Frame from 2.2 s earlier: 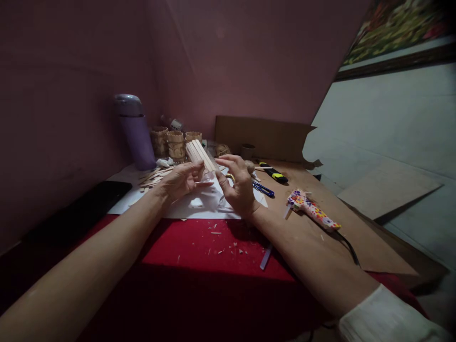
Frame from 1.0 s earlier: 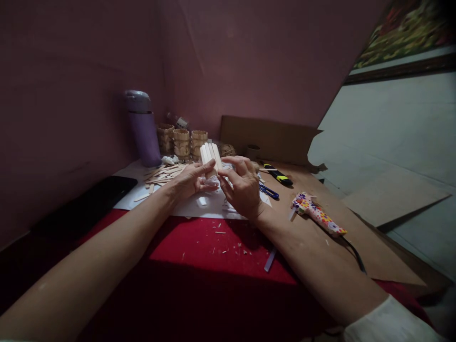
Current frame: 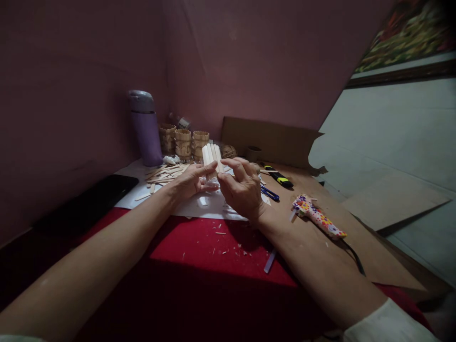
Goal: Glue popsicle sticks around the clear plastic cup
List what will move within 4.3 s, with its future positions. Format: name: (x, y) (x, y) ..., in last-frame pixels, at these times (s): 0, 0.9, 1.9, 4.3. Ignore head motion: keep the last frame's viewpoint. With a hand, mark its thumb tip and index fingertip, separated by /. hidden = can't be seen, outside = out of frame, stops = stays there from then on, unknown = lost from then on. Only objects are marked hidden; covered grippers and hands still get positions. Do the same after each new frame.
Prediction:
clear plastic cup with popsicle sticks glued on: (214, 165) (213, 165) (210, 174) (222, 179)
floral hot glue gun: (313, 212) (313, 212) (313, 212) (259, 204)
left hand: (220, 162)/(217, 168) (221, 164)/(219, 165) (216, 159)/(217, 165) (229, 166)/(226, 170)
right hand: (220, 177)/(218, 179) (220, 174)/(216, 175) (223, 175)/(217, 170) (263, 211)/(255, 197)

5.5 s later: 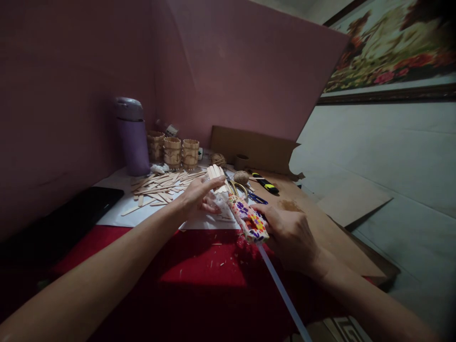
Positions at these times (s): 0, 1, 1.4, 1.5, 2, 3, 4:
floral hot glue gun: (249, 219) (246, 222) (245, 223) (245, 223) (245, 223) (246, 228) (282, 212)
right hand: (265, 219)/(252, 210) (258, 221)/(250, 210) (256, 220)/(248, 210) (257, 220)/(249, 211) (257, 219)/(253, 218) (260, 223)/(251, 212) (276, 206)/(267, 196)

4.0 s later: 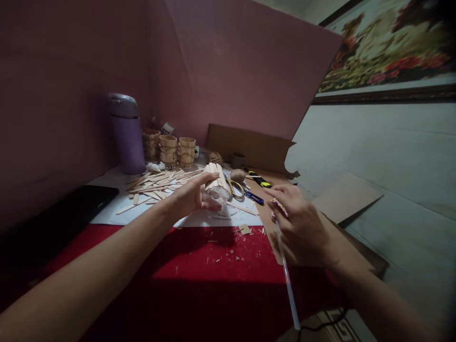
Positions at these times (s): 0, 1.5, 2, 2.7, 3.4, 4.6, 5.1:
clear plastic cup with popsicle sticks glued on: (217, 184) (216, 177) (218, 175) (219, 174) (219, 176) stops
floral hot glue gun: (276, 209) (291, 216) stops
left hand: (219, 176)/(220, 178) (223, 175)/(220, 175) (224, 175)/(220, 170) (226, 175)/(220, 170) (225, 175)/(221, 171) (229, 179)/(225, 175) (221, 176)/(221, 176)
right hand: (271, 204)/(262, 194) (233, 196)/(224, 188) (236, 197)/(226, 189) (237, 199)/(228, 191) (234, 200)/(224, 193) (235, 199)/(225, 193) (238, 196)/(230, 187)

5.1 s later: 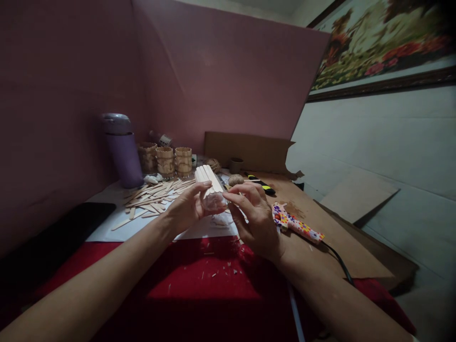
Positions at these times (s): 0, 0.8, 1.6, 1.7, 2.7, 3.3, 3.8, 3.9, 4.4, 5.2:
clear plastic cup with popsicle sticks glued on: (212, 188) (214, 194) stops
left hand: (214, 184)/(215, 184) (214, 186)/(218, 187) (216, 186)/(219, 188) (216, 187)/(219, 189) (216, 186)/(221, 194) (215, 189)/(220, 194) (214, 187)/(221, 191) (215, 186)/(222, 190) (214, 186)/(220, 189) (216, 187)/(218, 188)
right hand: (232, 204)/(222, 196) (225, 207)/(215, 199) (227, 207)/(214, 200) (228, 207)/(215, 199) (229, 215)/(222, 212) (222, 214)/(213, 208) (231, 209)/(234, 209) (231, 206)/(235, 211) (231, 206)/(230, 203) (234, 204)/(233, 213)

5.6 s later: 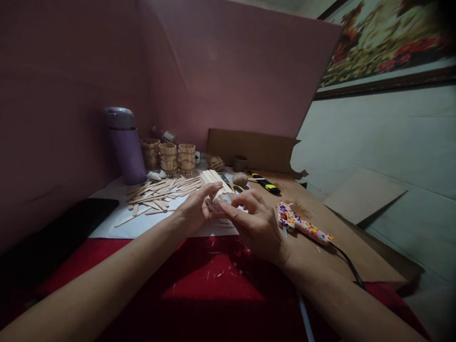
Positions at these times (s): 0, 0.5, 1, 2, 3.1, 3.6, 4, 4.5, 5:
clear plastic cup with popsicle sticks glued on: (218, 192) (220, 195) (221, 196) (219, 185) (219, 182) (219, 181) (220, 181) (221, 183) (240, 202)
left hand: (223, 186)/(221, 188) (224, 189)/(223, 190) (221, 187)/(226, 189) (234, 187)/(225, 181) (235, 186)/(224, 176) (232, 187)/(228, 179) (232, 186)/(227, 182) (233, 187)/(228, 183) (249, 217)/(247, 190)
right hand: (231, 210)/(217, 206) (230, 212)/(216, 208) (230, 208)/(234, 215) (246, 205)/(233, 194) (250, 206)/(243, 182) (246, 205)/(238, 186) (249, 205)/(241, 187) (238, 202)/(245, 210) (253, 190)/(257, 170)

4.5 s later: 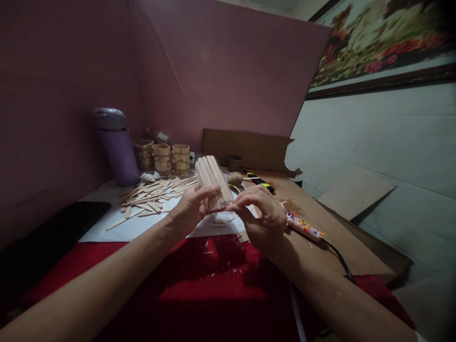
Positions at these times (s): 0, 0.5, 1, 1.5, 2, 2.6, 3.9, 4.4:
clear plastic cup with popsicle sticks glued on: (213, 183) (232, 202) (234, 206) (229, 197) (221, 191) (216, 188) stops
left hand: (225, 187)/(221, 184) (241, 216)/(240, 190) (240, 221)/(240, 197) (233, 207)/(238, 196) (225, 195)/(230, 196) (222, 191)/(228, 188) (221, 187)/(221, 183) (222, 189)/(220, 188)
right hand: (230, 202)/(237, 210) (244, 190)/(248, 170) (241, 193)/(244, 175) (252, 181)/(248, 167) (243, 180)/(247, 187) (249, 183)/(235, 185) (241, 199)/(234, 178) (232, 209)/(221, 184)

